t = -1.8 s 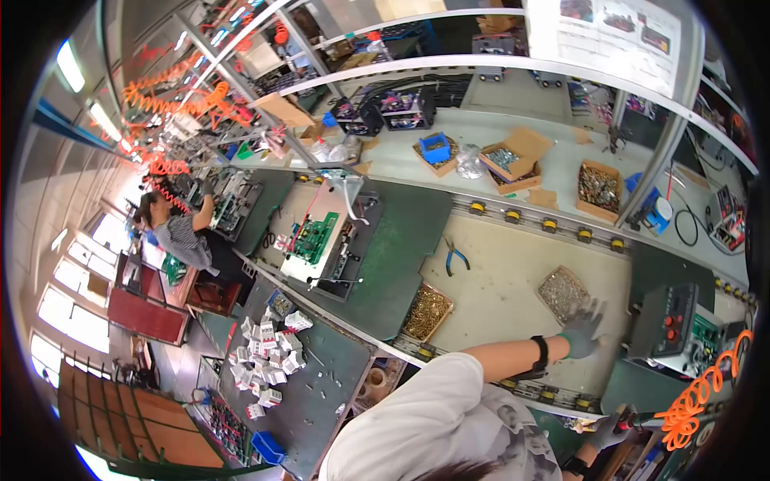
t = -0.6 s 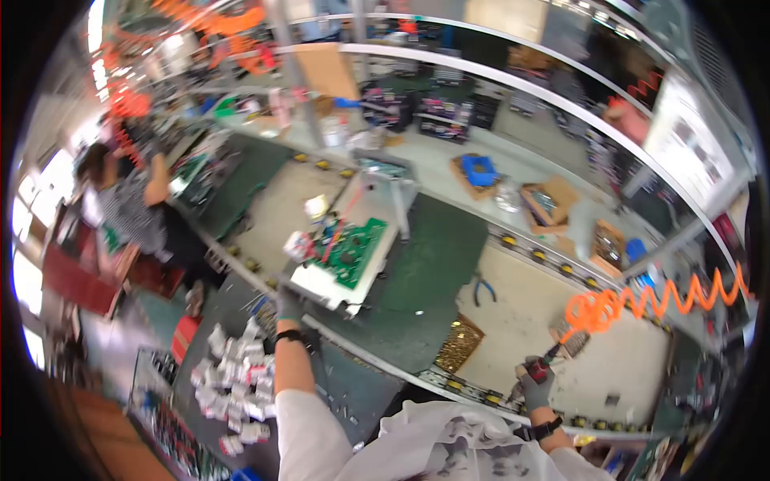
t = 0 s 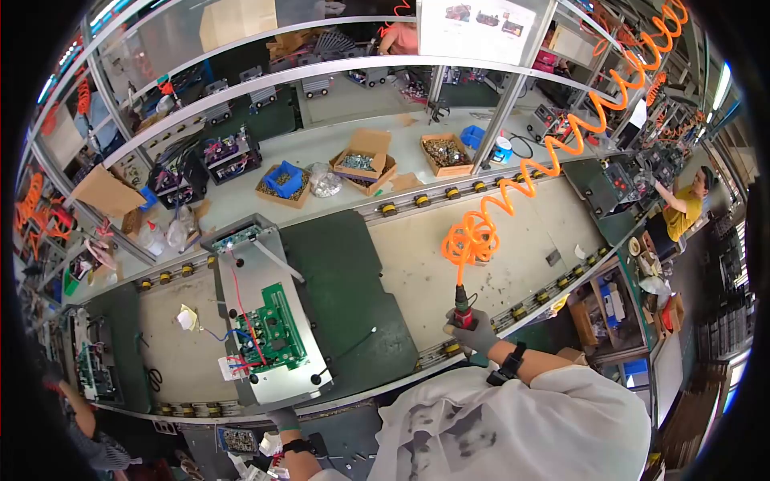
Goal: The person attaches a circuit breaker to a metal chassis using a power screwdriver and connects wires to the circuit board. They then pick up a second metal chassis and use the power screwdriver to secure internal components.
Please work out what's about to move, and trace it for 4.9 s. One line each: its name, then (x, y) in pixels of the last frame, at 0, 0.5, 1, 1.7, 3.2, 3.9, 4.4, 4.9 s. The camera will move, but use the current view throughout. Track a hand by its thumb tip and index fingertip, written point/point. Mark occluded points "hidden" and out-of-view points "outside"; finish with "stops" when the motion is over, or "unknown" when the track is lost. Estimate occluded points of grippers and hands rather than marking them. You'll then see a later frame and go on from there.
red pneumatic screwdriver: (463, 315) (514, 311) (575, 295) (571, 298) (571, 292) stops
metal chassis with green circuit board: (267, 315) (412, 277) (491, 252) (491, 247) (510, 242) (513, 247) stops
dark green conveyor pallet: (322, 310) (402, 288) (467, 263) stops
white circuit breaker: (232, 367) (379, 333) (476, 295) (473, 297) (523, 287) (514, 282) stops
left hand: (260, 397)/(264, 383) (404, 358)/(401, 348) (360, 345)/(358, 341) (478, 312)/(465, 275) (535, 292)/(539, 272) (524, 290)/(530, 270) (528, 293)/(532, 270) (529, 291)/(537, 272)
right hand: (447, 330)/(449, 321) (500, 318)/(493, 305) (572, 281)/(561, 278) (566, 279)/(570, 279) stops

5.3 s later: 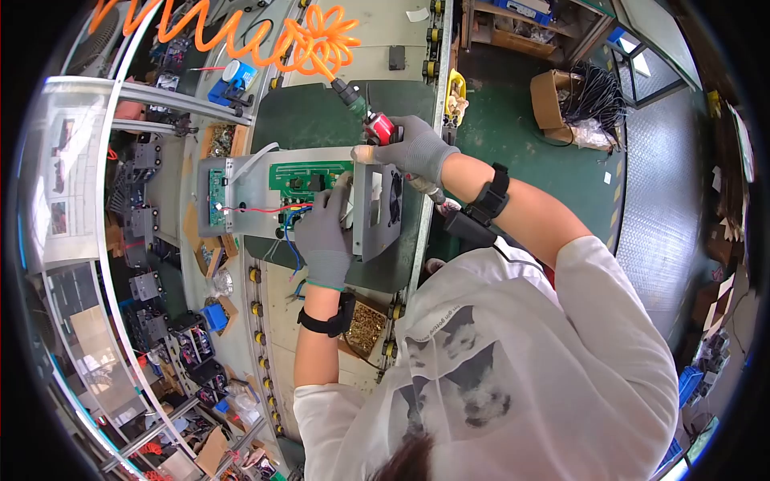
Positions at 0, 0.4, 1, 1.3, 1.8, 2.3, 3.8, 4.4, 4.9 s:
red pneumatic screwdriver: (391, 142) (390, 142) (391, 140) (384, 143) (380, 149) (378, 157) (419, 175) (357, 306) (334, 391)
metal chassis with green circuit board: (297, 200) (296, 200) (299, 199) (301, 202) (300, 210) (299, 216) (300, 227) (305, 171) (305, 171)
white circuit breaker: (348, 202) (346, 205) (351, 202) (357, 203) (357, 224) (366, 230) hidden (370, 153) (370, 153)
left hand: (344, 218)/(343, 174) (356, 215)/(340, 176) (372, 212)/(344, 179) (369, 220)/(338, 186) (360, 231)/(339, 205) (362, 240)/(355, 196) (361, 271)/(332, 240) (403, 338)/(349, 270) (366, 364)/(356, 363)
right hand: (355, 157)/(374, 146) (358, 158)/(372, 146) (361, 157)/(377, 144) (358, 160)/(372, 154) (356, 167)/(374, 159) (353, 177)/(371, 165) (406, 200)/(397, 170) (353, 345)/(326, 296) (328, 390)/(312, 379)

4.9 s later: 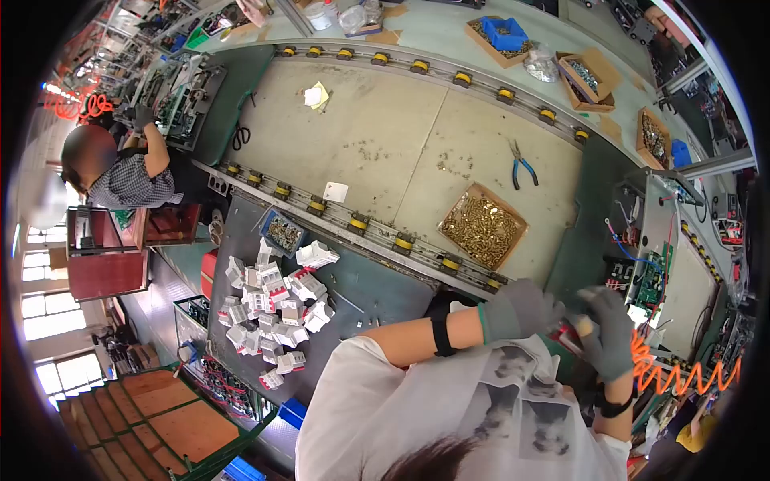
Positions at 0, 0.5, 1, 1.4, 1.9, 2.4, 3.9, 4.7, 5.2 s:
red pneumatic screwdriver: (584, 331) (550, 317) (546, 321) (545, 326) (560, 365) (576, 418) (567, 425) (576, 389) (591, 387)
metal chassis with green circuit board: (650, 259) (650, 259) (650, 259) (650, 259) (650, 259) (650, 259) (650, 259) (648, 273) (645, 274)
white circuit breaker: (638, 315) (638, 315) (638, 315) (638, 315) (638, 315) (638, 315) (638, 315) (641, 328) (643, 334)
left hand: (543, 320)/(547, 308) (402, 211)/(396, 202) (400, 226)/(396, 222) (405, 213)/(405, 207) (409, 200)/(402, 201) (576, 294)/(578, 288) (622, 379)/(613, 377) (630, 338)/(650, 323) (633, 340)/(647, 324)
right hand: (582, 319)/(590, 294) (539, 348)/(544, 317) (530, 341)/(539, 324) (528, 343)/(541, 336) (542, 378)/(551, 372) (559, 432)/(568, 420) (558, 437)/(557, 423) (568, 396)/(564, 389) (584, 398)/(577, 387)

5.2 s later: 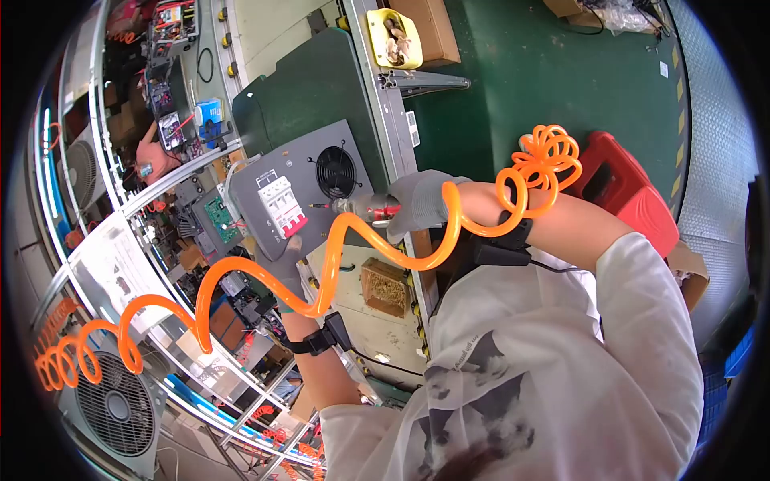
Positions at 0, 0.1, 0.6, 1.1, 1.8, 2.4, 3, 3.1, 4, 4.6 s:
red pneumatic screwdriver: (387, 209) (385, 208) (375, 212) (359, 204) (360, 208) (425, 224) (421, 267) (420, 265) (401, 296) (349, 247)
left hand: (295, 237)/(275, 223) (296, 236)/(275, 224) (294, 237)/(273, 228) (296, 240)/(268, 226) (299, 238)/(266, 224) (359, 275)/(359, 258) (329, 265)/(343, 251) (337, 264)/(348, 248) (310, 286)/(329, 275) (282, 266)/(256, 266)
right hand: (399, 236)/(413, 214) (394, 240)/(407, 217) (392, 240)/(403, 222) (369, 237)/(361, 212) (370, 238)/(376, 212) (431, 263)/(434, 238) (421, 310)/(420, 263) (423, 308)/(421, 259) (406, 338)/(401, 302) (363, 276)/(367, 240)

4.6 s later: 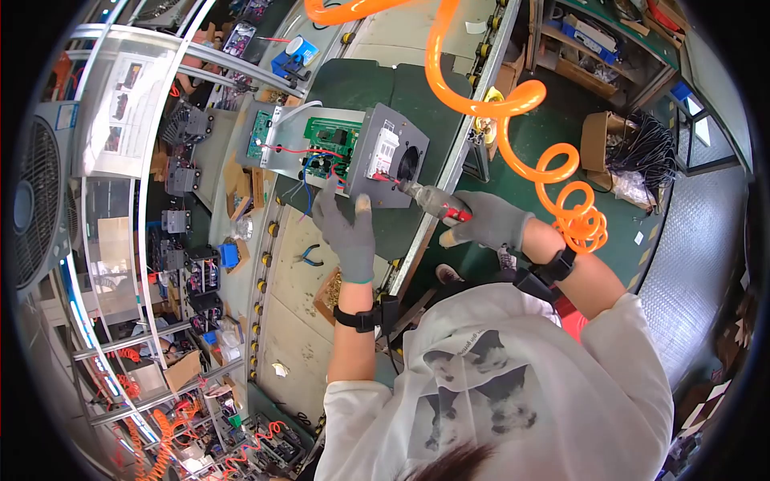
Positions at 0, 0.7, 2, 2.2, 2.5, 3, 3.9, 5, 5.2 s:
red pneumatic screwdriver: (455, 210) (442, 189) (537, 172) (521, 155) (487, 137) (479, 146) (352, 153) hidden hidden
metal chassis with green circuit board: (334, 149) (334, 149) (334, 147) (330, 147) (328, 147) (330, 152) (325, 146) (347, 145) (351, 143)
white circuit breaker: (384, 155) (384, 152) (381, 152) (381, 151) (379, 152) (375, 155) (348, 165) (386, 159) (393, 157)
left hand: (365, 196)/(333, 181) (371, 171)/(352, 173) (372, 163)/(357, 163) (373, 167)/(355, 165) (373, 167)/(361, 166) (372, 174)/(357, 159) (318, 164)/(309, 150) (311, 195)/(303, 190) (318, 221)/(311, 214)
right hand: (447, 239)/(453, 218) (441, 217)/(446, 183) (547, 188)/(548, 176) (526, 164)/(527, 155) (494, 144)/(497, 140) (480, 141)/(482, 134) (325, 121)/(324, 125) (349, 122)/(352, 121) (354, 128)/(358, 127)

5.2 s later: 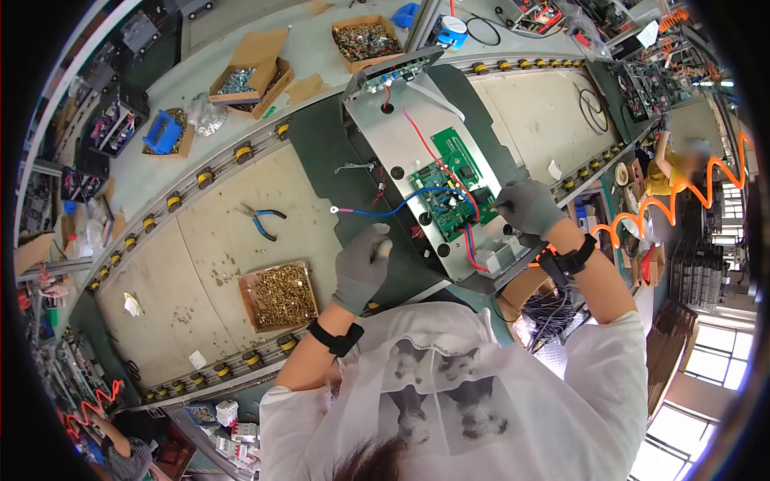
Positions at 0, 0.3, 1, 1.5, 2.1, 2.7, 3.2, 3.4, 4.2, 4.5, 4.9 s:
metal chassis with green circuit board: (433, 172) (432, 174) (432, 175) (428, 180) (422, 185) stops
white circuit breaker: (498, 254) (496, 255) (499, 253) (494, 255) (480, 261) stops
left hand: (387, 244)/(383, 229) (392, 252)/(389, 237) (400, 254)/(399, 241) (431, 263)/(422, 257) (408, 249)/(409, 259) (408, 248)/(403, 261) (396, 240)/(405, 252) (401, 245)/(392, 236) (407, 277)/(414, 280) (349, 277)/(357, 279) (374, 239)/(378, 219)
right hand: (504, 208)/(501, 206) (501, 212)/(501, 209) (502, 206)/(498, 207) (485, 222)/(479, 210) (483, 237)/(481, 230) stops

